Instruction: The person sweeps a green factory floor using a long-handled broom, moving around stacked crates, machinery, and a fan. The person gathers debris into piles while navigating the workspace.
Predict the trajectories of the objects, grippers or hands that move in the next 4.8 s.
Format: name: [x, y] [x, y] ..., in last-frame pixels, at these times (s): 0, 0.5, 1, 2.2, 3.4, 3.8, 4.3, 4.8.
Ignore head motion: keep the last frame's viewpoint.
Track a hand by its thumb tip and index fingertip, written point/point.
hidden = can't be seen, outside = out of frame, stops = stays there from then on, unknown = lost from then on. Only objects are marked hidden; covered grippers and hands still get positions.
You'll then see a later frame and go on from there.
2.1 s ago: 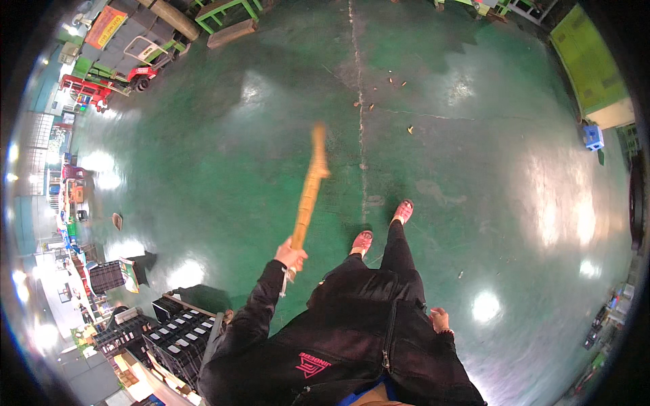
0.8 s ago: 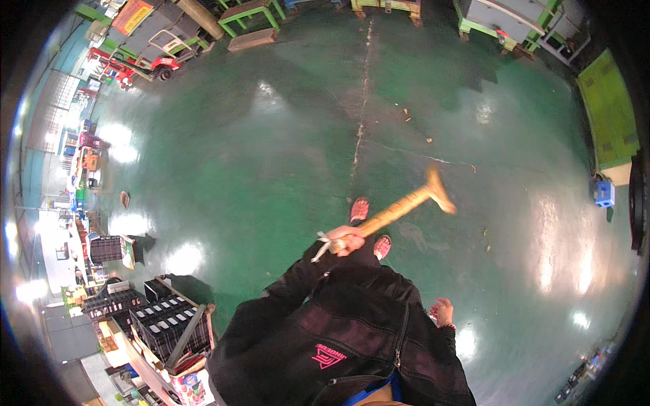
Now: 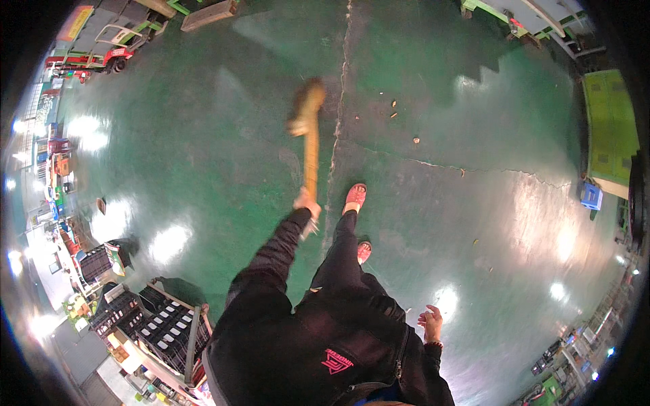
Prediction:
straw broom with yellow handle: [311, 147] [445, 213] [314, 106] [488, 110] [465, 44] [493, 28] outside outside
left hand: [315, 204]/[307, 194] [415, 237]/[412, 232] [313, 178]/[305, 162] [462, 131]/[454, 132] [460, 75]/[460, 80] [474, 34]/[477, 40] [365, 0]/[367, 2] [394, 18]/[387, 18]
right hand: [426, 314]/[427, 307] [428, 298]/[428, 291] [446, 266]/[445, 261] [495, 223]/[494, 221] [507, 187]/[505, 184] [521, 149]/[519, 148] [521, 105]/[518, 104] [534, 87]/[530, 87]

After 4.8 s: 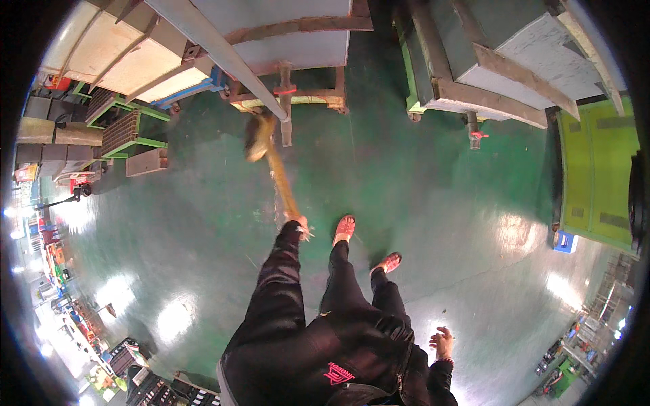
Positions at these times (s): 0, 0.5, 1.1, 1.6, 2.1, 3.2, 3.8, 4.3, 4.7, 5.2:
straw broom with yellow handle: [274, 164] [405, 221] [417, 130] [361, 46] [394, 139] [486, 150] [509, 270] [514, 203] [451, 155] [517, 190]
left hand: [307, 230]/[300, 230] [383, 259]/[383, 259] [404, 183]/[394, 177] [363, 78]/[359, 82] [369, 195]/[367, 170] [470, 183]/[469, 182] [493, 270]/[492, 267] [489, 202]/[487, 199] [436, 183]/[437, 182] [510, 224]/[509, 223]
right hand: [437, 335]/[437, 329] [434, 319]/[434, 314] [448, 299]/[446, 297] [443, 329]/[440, 327] [440, 308]/[441, 302] [426, 333]/[427, 329] [436, 316]/[438, 313] [442, 303]/[443, 300] [455, 313]/[455, 310] [505, 307]/[505, 304]

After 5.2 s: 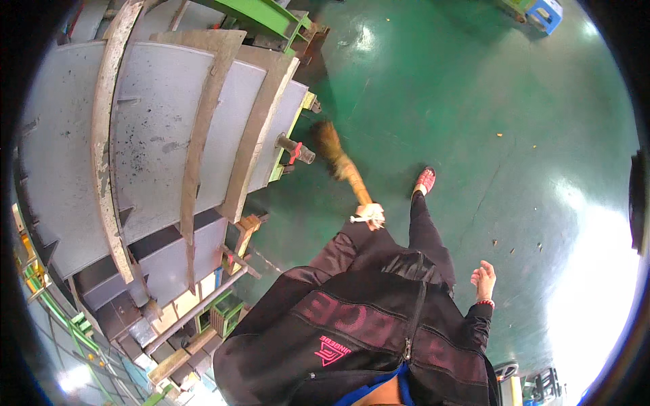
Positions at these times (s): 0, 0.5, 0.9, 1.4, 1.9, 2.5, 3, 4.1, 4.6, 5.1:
straw broom with yellow handle: [348, 171] [405, 89] [315, 46] [405, 54] outside [410, 13] outside outside outside outside
left hand: [379, 208]/[375, 211] [388, 138]/[393, 135] [337, 87]/[332, 90] [412, 112]/[409, 113] [357, 32]/[355, 33] [415, 58]/[413, 57] outside outside outside outside
right hand: [480, 270]/[481, 263] [500, 242]/[499, 236] [504, 217]/[503, 214] [502, 155]/[501, 151] [507, 150]/[505, 144] [497, 153]/[496, 148] [518, 107]/[517, 105] [508, 35]/[508, 37] [494, 58]/[494, 59] [479, 81]/[480, 83]

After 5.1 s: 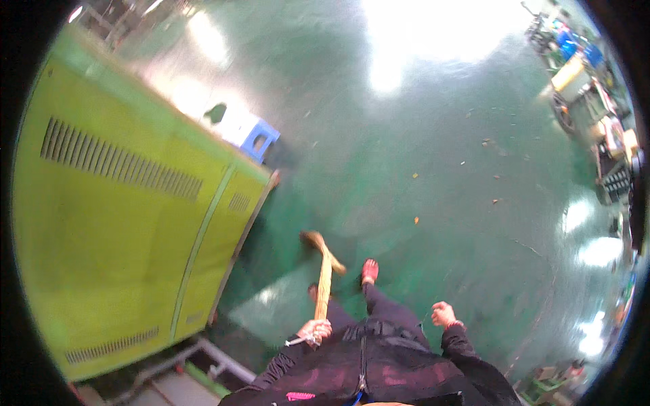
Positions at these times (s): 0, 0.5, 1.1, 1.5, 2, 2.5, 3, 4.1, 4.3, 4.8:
straw broom with yellow handle: [325, 276] [400, 184] [421, 290] [389, 170] [426, 165] [464, 247] [454, 133] [509, 235] [500, 201] [513, 123]
left hand: [326, 320]/[327, 320] [373, 255]/[372, 248] [405, 276]/[403, 274] [355, 174]/[354, 175] [380, 203]/[384, 193] [442, 248]/[440, 242] [437, 160]/[435, 155] [376, 124]/[376, 123] [368, 129]/[373, 130] [410, 114]/[411, 113]
right hand: [436, 313]/[433, 308] [438, 327]/[437, 321] [414, 313]/[415, 309] [386, 323]/[388, 320] [397, 319]/[399, 314] [429, 317]/[430, 313] [466, 282]/[465, 278] [484, 227]/[484, 229] [465, 195]/[466, 201] [498, 155]/[497, 158]

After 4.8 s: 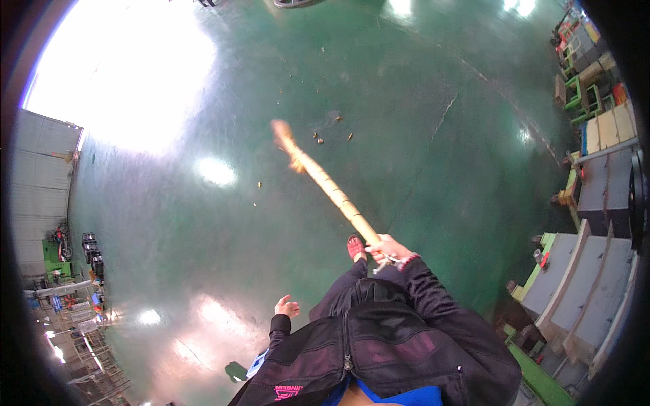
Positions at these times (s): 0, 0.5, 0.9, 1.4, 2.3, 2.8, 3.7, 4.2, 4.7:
straw broom with yellow handle: [323, 181] [467, 144] [383, 137] [354, 94] [367, 93] [316, 69] [346, 54] [293, 32] [414, 16]
left hand: [292, 306]/[288, 296] [309, 281]/[307, 273] [313, 267]/[311, 260] [306, 246]/[303, 238] [331, 278]/[327, 273] [291, 175]/[295, 181] [279, 155]/[279, 156] [291, 109]/[291, 111] [285, 148]/[286, 149]
right hand: [369, 252]/[370, 245] [463, 173]/[467, 176] [387, 196]/[388, 196] [401, 156]/[401, 155] [383, 135]/[386, 132] [363, 99]/[366, 100] [338, 90]/[344, 90] [315, 53]/[320, 55] [402, 31]/[403, 32]

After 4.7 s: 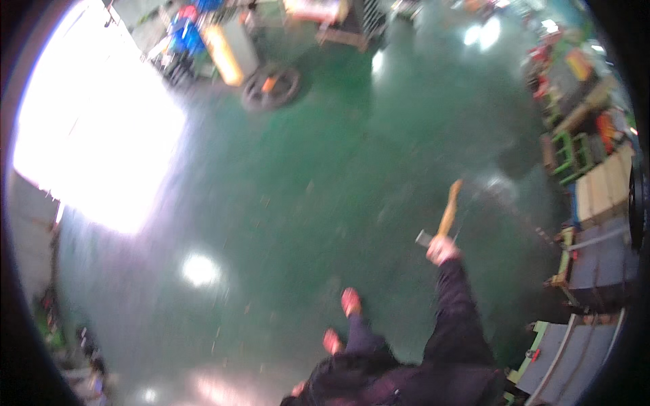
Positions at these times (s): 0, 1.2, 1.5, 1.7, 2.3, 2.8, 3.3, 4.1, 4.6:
straw broom with yellow handle: [449, 211] [354, 168] [356, 166] [292, 181] [207, 187] [297, 116] [195, 172] [271, 91] [212, 131]
left hand: [304, 372]/[304, 367] [273, 334]/[276, 333] [261, 343]/[263, 341] [256, 341]/[259, 340] [255, 312]/[258, 310] [250, 287]/[254, 287] [232, 260]/[236, 261] [207, 247]/[210, 248] [187, 253]/[191, 255]
right hand: [432, 243]/[433, 244] [368, 236]/[371, 235] [355, 189]/[358, 191] [300, 234]/[302, 232] [247, 216]/[249, 216] [303, 129]/[305, 129] [215, 190]/[217, 190] [265, 119]/[268, 119] [211, 164]/[216, 161]

